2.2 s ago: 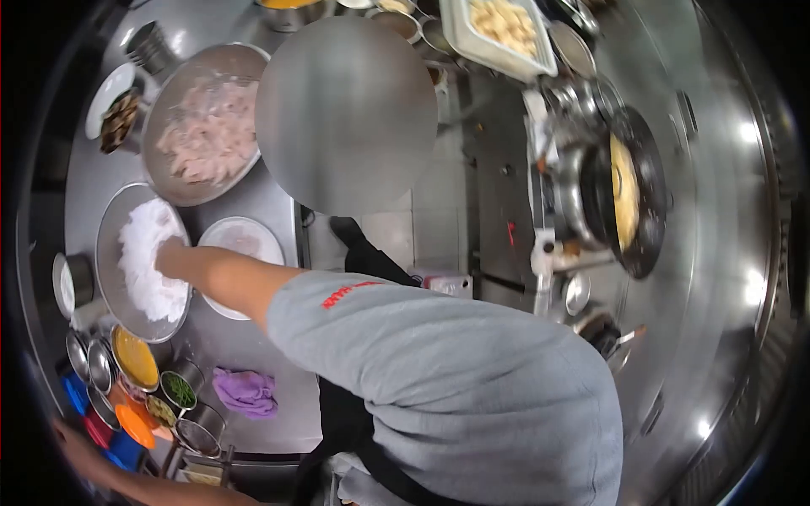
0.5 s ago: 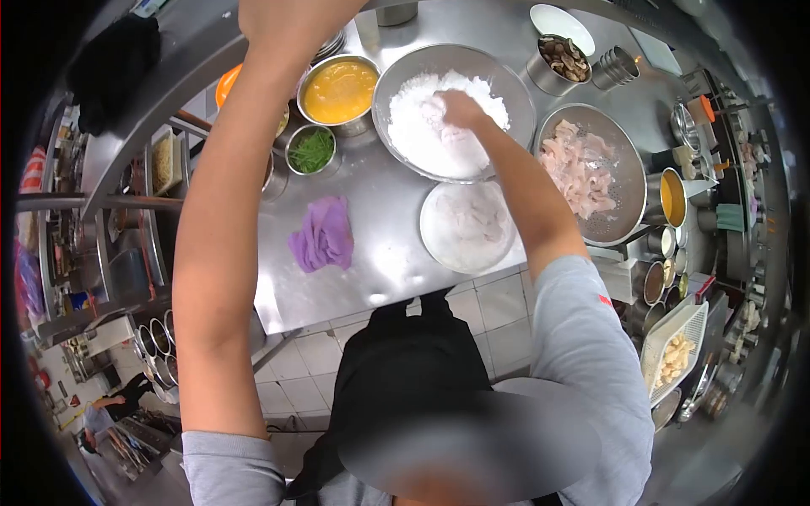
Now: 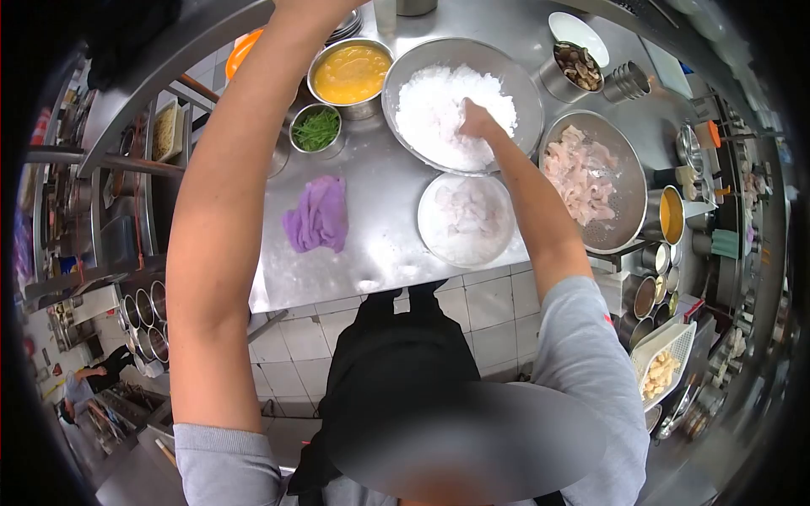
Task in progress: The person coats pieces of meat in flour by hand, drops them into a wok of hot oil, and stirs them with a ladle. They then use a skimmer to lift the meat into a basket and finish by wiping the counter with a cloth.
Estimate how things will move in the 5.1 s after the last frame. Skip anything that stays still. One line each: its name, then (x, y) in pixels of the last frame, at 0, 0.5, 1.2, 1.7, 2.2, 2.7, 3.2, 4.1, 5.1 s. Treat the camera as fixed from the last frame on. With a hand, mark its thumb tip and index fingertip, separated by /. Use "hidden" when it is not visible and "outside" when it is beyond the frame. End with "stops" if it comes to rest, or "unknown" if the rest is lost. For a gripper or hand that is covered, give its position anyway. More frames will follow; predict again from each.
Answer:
handful of flour-coated meat: (458, 124) (459, 152) (460, 201) (440, 110) (459, 110) (488, 113) hidden hidden hidden

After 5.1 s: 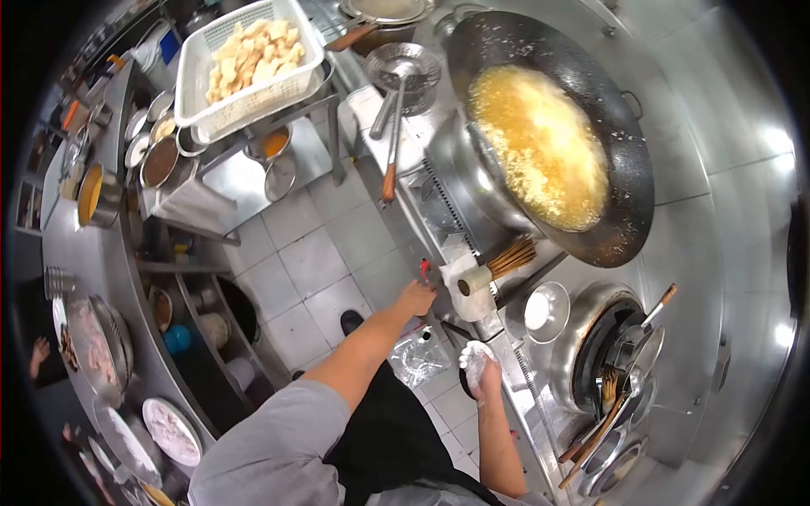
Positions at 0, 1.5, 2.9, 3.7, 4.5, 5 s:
white round plate: (172, 433) (160, 401) (302, 250) (136, 315) (351, 229) (378, 251)
left hand: (422, 306)/(433, 292) (186, 443)/(180, 424) (273, 331)/(282, 299) (153, 358)/(147, 326) (318, 293)/(324, 254) (333, 318)/(339, 273)
right hand: (478, 350)/(471, 345) (166, 422)/(147, 401) (549, 104)/(559, 98) (238, 287)/(238, 269) (360, 185)/(364, 154) (571, 159)/(567, 159)

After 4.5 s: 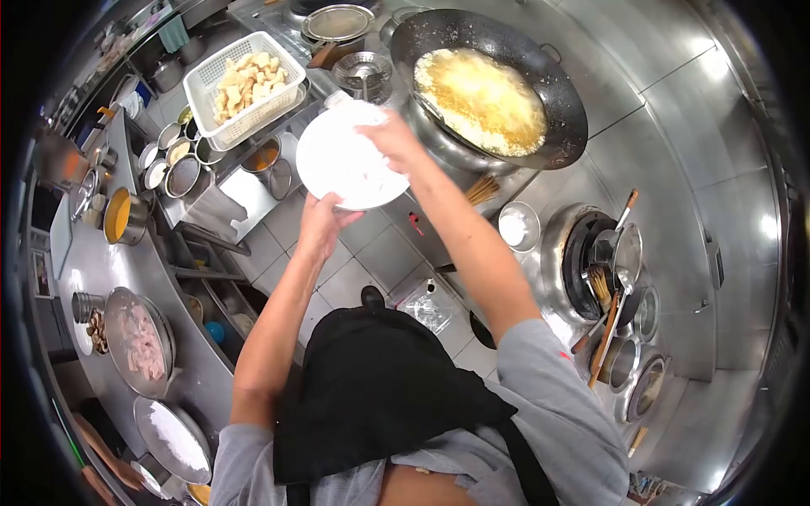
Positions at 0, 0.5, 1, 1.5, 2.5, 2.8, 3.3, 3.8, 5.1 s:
white round plate: (353, 156) (364, 140) (215, 262) (232, 291) (380, 262) (287, 306) (226, 365) (288, 292) (244, 410)
left hand: (339, 197)/(337, 180) (352, 199)/(350, 182) (267, 246)/(263, 225) (270, 258)/(270, 238) (330, 299)/(322, 274) (304, 304)/(290, 286) (266, 337)/(250, 324) (311, 290)/(300, 269) (277, 355)/(256, 332)
right hand: (354, 129)/(353, 115) (496, 102)/(495, 103) (296, 140)/(287, 113) (303, 228)/(276, 199) (521, 104)/(525, 97) (377, 133)/(370, 116) (279, 321)/(259, 299) (327, 264)/(322, 231) (424, 68)/(423, 54)

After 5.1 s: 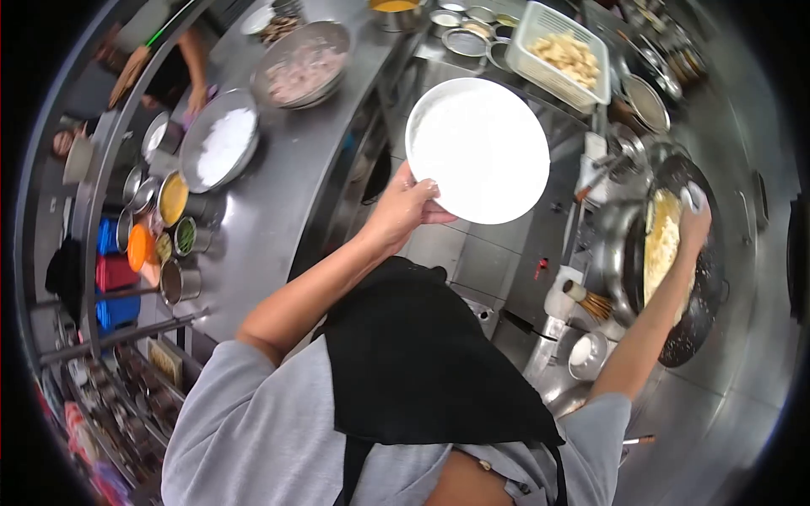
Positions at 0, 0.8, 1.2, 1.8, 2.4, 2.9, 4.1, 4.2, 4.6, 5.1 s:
white round plate: (477, 149) (304, 197) (256, 214) (241, 216) stops
left hand: (437, 187)/(438, 160) (284, 234)/(294, 225) (254, 240)/(265, 234) (421, 292)/(428, 291) outside outside outside outside outside outside
right hand: (681, 195)/(687, 187) (379, 168)/(385, 158) (686, 294)/(698, 290) outside outside outside outside outside outside outside

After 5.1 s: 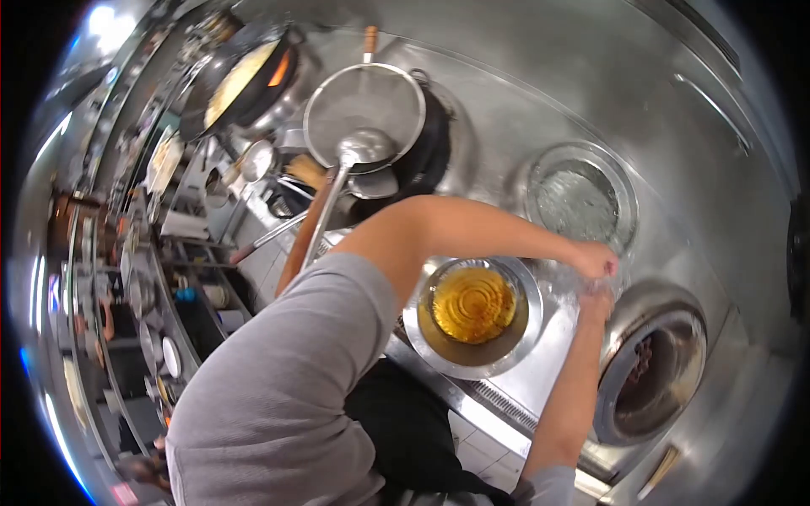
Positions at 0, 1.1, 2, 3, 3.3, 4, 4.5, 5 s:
long steel ladle with wooden grip: (204, 143) (204, 143) (204, 143) (204, 143) (204, 143) (173, 138) (155, 120) (210, 90)
left hand: (600, 275)/(607, 269) (552, 204)/(554, 204) (201, 330)/(198, 307) (172, 311)/(174, 309) (158, 287)/(160, 285) (153, 197)/(154, 195) (156, 168)/(157, 166) (137, 176)/(140, 172)
right hand: (596, 283)/(595, 279) (594, 233)/(593, 232) (427, 365)/(436, 338) (297, 271)/(300, 268) (240, 220)/(245, 219) (170, 154)/(170, 155) (151, 168)/(153, 165) (206, 107)/(207, 111)

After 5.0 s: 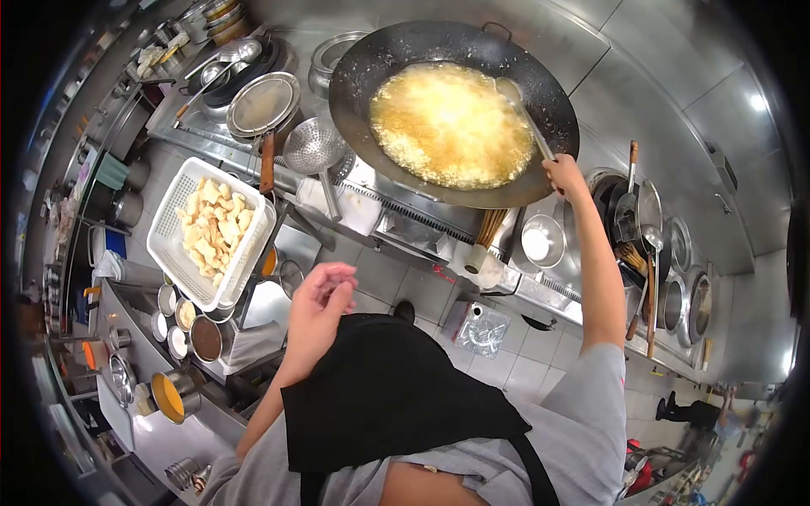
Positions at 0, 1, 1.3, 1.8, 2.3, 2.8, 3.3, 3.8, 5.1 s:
long steel ladle with wooden grip: (534, 130) (454, 167) (465, 173) (456, 169) (479, 130) (374, 95) (354, 162) (345, 163) (345, 163)
wide mesh skimmer with wooden handle: (266, 126) (266, 126) (266, 126) (266, 126) (266, 126) (266, 126) (266, 126) (266, 126) (518, 97)
fine mesh strainer with metal handle: (263, 104) (263, 104) (263, 104) (263, 104) (263, 104) (263, 104) (255, 107) (261, 78) (255, 108)
left hand: (349, 286)/(351, 272) (368, 235)/(375, 214) (416, 196)/(414, 193) (418, 194)/(414, 194) (410, 201)/(413, 188) (316, 251)/(315, 237) (252, 172)/(239, 164) (225, 134)/(229, 137) (340, 178)/(346, 187)
right hand: (544, 160)/(548, 168) (480, 229)/(484, 224) (505, 264)/(517, 244) (482, 215)/(493, 208) (493, 160)/(498, 165) (380, 163)/(386, 157) (354, 206)/(363, 201) (279, 161)/(282, 165) (541, 197)/(533, 192)

